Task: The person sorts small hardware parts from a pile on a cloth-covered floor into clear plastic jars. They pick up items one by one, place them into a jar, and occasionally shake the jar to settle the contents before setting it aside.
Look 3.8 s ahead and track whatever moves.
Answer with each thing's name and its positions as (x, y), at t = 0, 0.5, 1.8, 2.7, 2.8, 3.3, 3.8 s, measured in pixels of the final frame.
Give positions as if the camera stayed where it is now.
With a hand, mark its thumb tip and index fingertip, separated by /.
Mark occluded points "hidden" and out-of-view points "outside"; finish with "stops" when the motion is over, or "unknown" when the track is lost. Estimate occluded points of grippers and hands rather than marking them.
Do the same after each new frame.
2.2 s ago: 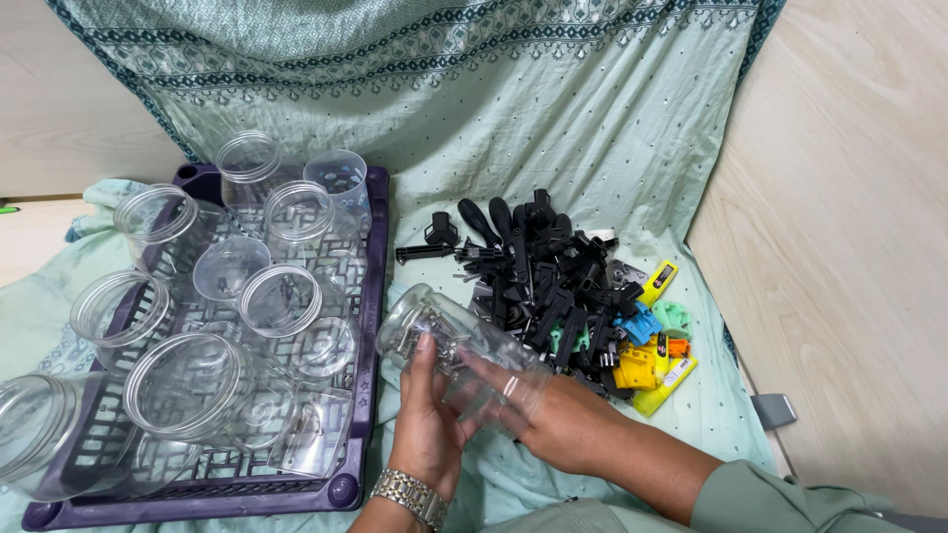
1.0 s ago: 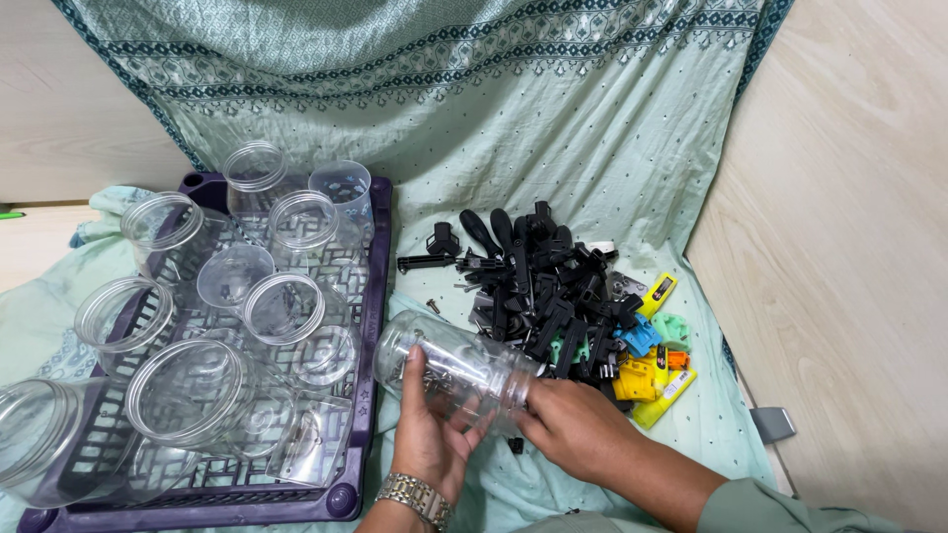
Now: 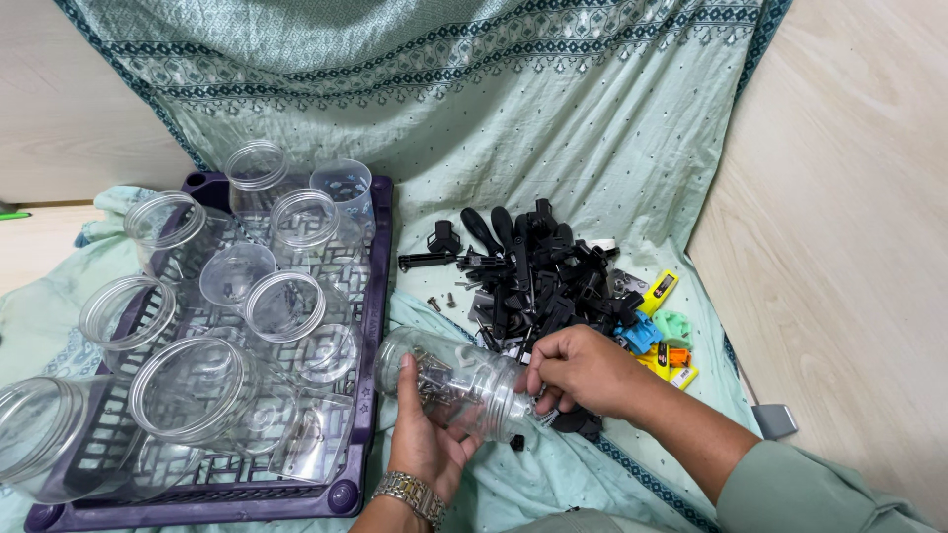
clear plastic jar containing small screws: (453, 385) (460, 369) (458, 391) (459, 371) (458, 369) (447, 360) (449, 373)
left hand: (406, 356)/(450, 373) (425, 353)/(439, 367) (423, 365)/(438, 391) (424, 351)/(439, 369) (421, 352)/(440, 366) (406, 346)/(422, 356) (418, 343)/(421, 366)
right hand: (537, 374)/(527, 390) (530, 451)/(472, 412) (542, 337)/(522, 327) (531, 438)/(474, 412) (530, 437)/(471, 407) (528, 438)/(481, 409) (535, 422)/(537, 416)

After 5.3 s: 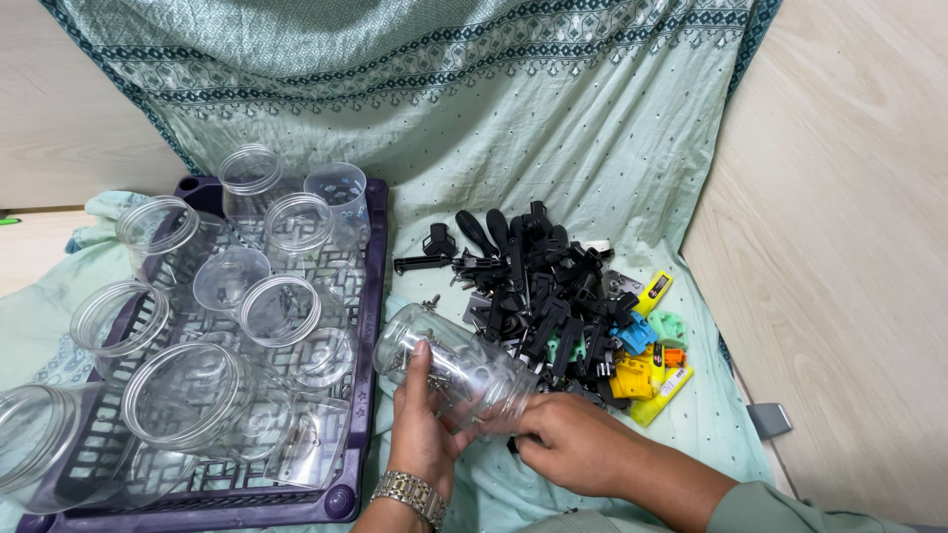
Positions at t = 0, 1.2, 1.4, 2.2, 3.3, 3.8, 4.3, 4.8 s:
clear plastic jar containing small screws: (453, 370) (456, 375) (449, 373) (475, 373) (442, 380) (456, 390) stops
left hand: (417, 340)/(435, 362) (416, 351)/(430, 374) (414, 348)/(424, 370) (436, 349)/(453, 363) (391, 363)/(428, 368) (417, 372)/(429, 377) stops
right hand: (527, 449)/(480, 428) (523, 459)/(477, 441) (528, 460)/(480, 439) (503, 415)/(502, 400) (519, 413)/(498, 404) (522, 465)/(454, 429) (529, 453)/(484, 437) (531, 458)/(508, 444)

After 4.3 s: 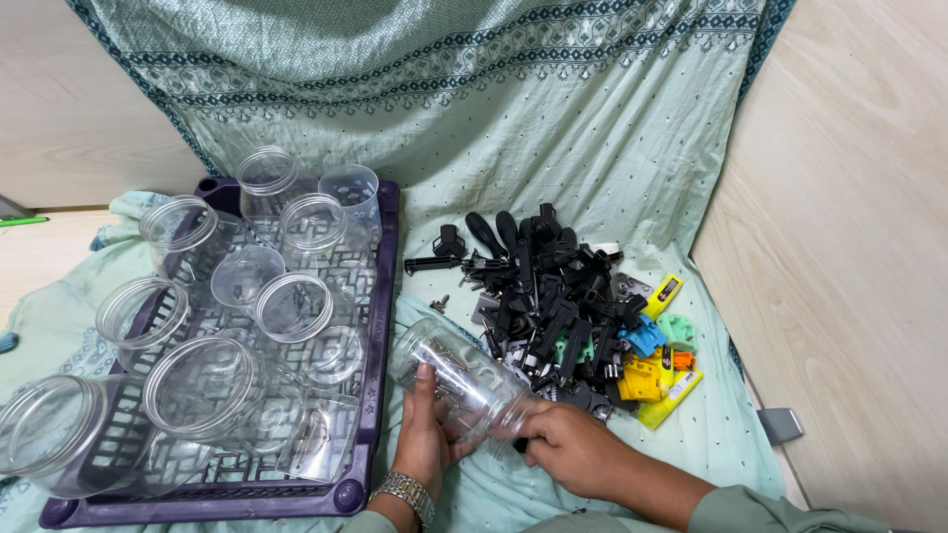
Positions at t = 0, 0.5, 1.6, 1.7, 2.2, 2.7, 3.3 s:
clear plastic jar containing small screws: (462, 382) (464, 384) (460, 383) (462, 386) (461, 382) (470, 345) (472, 369)
left hand: (420, 363)/(430, 370) (420, 365)/(438, 372) (422, 360)/(433, 375) (423, 364)/(436, 376) (423, 357)/(440, 371) (430, 319)/(480, 340) (427, 339)/(471, 363)
right hand: (534, 452)/(489, 435) (536, 457)/(513, 442) (523, 456)/(521, 450) (520, 460)/(529, 458) (519, 452)/(489, 439) (524, 387)/(511, 372) (547, 335)/(572, 349)

